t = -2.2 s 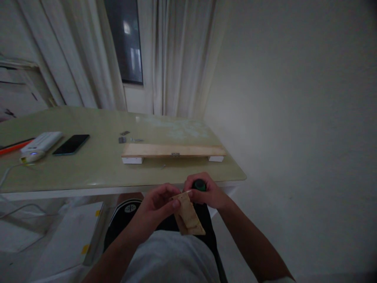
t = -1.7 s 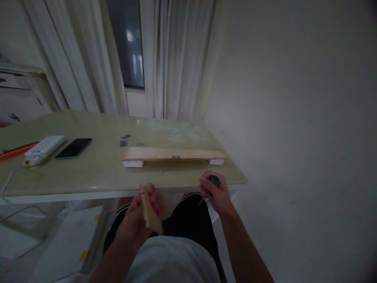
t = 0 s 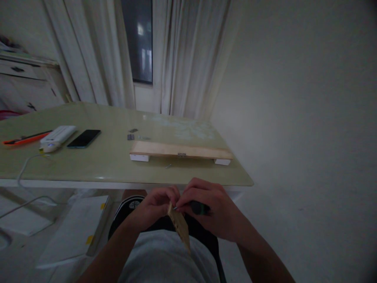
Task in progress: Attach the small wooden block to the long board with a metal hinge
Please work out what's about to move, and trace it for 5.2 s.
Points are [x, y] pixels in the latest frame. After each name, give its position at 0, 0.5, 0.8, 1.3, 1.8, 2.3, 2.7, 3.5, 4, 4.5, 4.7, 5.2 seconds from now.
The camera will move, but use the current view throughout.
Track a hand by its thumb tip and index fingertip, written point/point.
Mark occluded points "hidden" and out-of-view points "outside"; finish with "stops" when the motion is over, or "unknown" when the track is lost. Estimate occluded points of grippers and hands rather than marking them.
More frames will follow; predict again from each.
small wooden block: [180, 226] [176, 202] [174, 184] [181, 182] [185, 192] [188, 195] [168, 173] [160, 173] [173, 174] [177, 170] stops
green-handled screwdriver: [200, 208] [209, 181] [198, 169] [205, 183] [208, 195] [209, 199] [201, 170] [179, 172] [193, 168] [200, 154] stops
small silver screw: [175, 208] [194, 180] hidden hidden hidden hidden hidden hidden hidden hidden hidden hidden
left hand: [173, 205]/[174, 208] [168, 192]/[168, 193] [168, 186]/[168, 182] [172, 189]/[175, 184] [172, 194]/[175, 192] [177, 197]/[178, 195] [163, 176]/[164, 173] [158, 174]/[159, 169] [173, 168]/[169, 169] [176, 165]/[177, 166] stops
right hand: [182, 210]/[177, 210] [195, 179]/[196, 180] [191, 170]/[195, 164] [190, 182]/[189, 173] [188, 197]/[191, 191] [192, 194]/[194, 194] [191, 169]/[192, 164] [175, 170]/[174, 169] [186, 164]/[185, 161] [185, 156]/[180, 158] stops

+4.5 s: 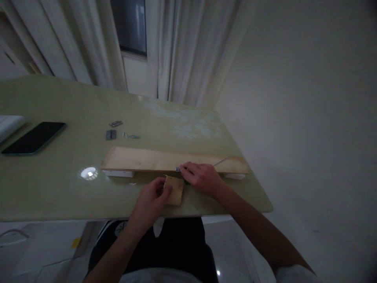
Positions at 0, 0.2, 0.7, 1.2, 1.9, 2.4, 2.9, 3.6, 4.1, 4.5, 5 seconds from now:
small wooden block: [174, 191] [175, 191] [173, 190] [171, 191] [182, 187] stops
green-handled screwdriver: [207, 169] [208, 168] [206, 166] [207, 168] [209, 166] [210, 183] [201, 191] [197, 192] [193, 189] [190, 187] [190, 182]
left hand: [173, 185]/[174, 183] [173, 186]/[175, 184] [171, 186]/[173, 183] [170, 186]/[171, 183] [181, 179]/[180, 179] [179, 173]/[177, 178] [180, 174]/[177, 178] [180, 176]/[178, 179] stops
right hand: [186, 172]/[179, 173] [184, 174]/[177, 175] [184, 177]/[177, 178] [184, 177]/[179, 174] [185, 178]/[182, 175] [202, 175]/[204, 177] [199, 188]/[196, 186] [191, 184]/[183, 182] [189, 183]/[181, 181] [188, 180]/[180, 181] [182, 180]/[176, 177]

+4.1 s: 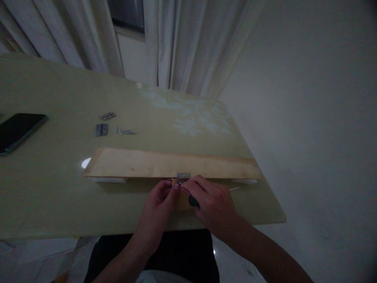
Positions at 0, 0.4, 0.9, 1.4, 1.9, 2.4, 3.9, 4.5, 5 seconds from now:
green-handled screwdriver: [197, 200] [193, 199] [193, 190] [194, 190] [195, 193] [195, 191] hidden [227, 208] [222, 202]
right hand: [192, 192]/[183, 189] [192, 190]/[182, 190] [184, 188]/[178, 184] [184, 188]/[178, 185] [184, 188]/[176, 183] [182, 188]/[176, 181] unknown

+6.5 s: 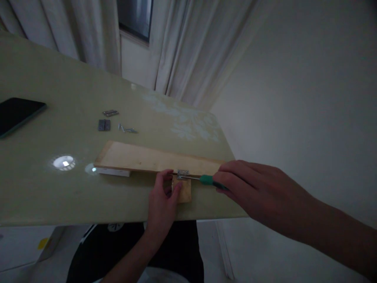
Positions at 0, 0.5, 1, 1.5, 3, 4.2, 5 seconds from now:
right hand: [226, 185]/[217, 181] [216, 186]/[221, 180] [214, 189]/[224, 180] [218, 187]/[219, 182] [214, 181]/[221, 173] [215, 183]/[215, 178] [212, 183]/[211, 179]

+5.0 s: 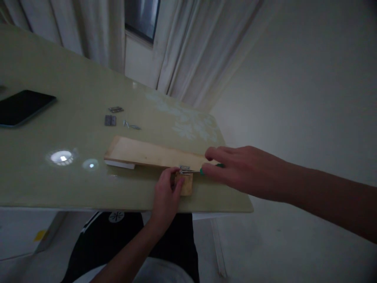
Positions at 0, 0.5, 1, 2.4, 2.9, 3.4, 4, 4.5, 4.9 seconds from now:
left hand: [181, 177]/[180, 170] [183, 177]/[177, 168] [185, 178]/[179, 174] [185, 177]/[175, 180] stops
right hand: [211, 173]/[210, 170] [212, 172]/[216, 173] [210, 173]/[218, 174] [207, 173]/[218, 167] [207, 172]/[217, 168] [207, 172]/[216, 166] [212, 173]/[220, 169] [207, 170]/[218, 169] [219, 173]/[214, 171]

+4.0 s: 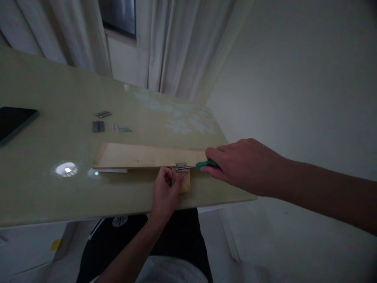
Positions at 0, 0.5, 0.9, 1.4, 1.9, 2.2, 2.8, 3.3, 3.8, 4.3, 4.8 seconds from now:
right hand: [206, 168]/[214, 162] [200, 166]/[212, 163] [212, 167]/[207, 165] [210, 171]/[209, 169] [207, 168]/[209, 165] [204, 170]/[212, 169] [214, 163]/[210, 163] [209, 170]/[206, 160] [202, 168]/[212, 161] [201, 162]/[213, 157] [201, 160]/[214, 155]

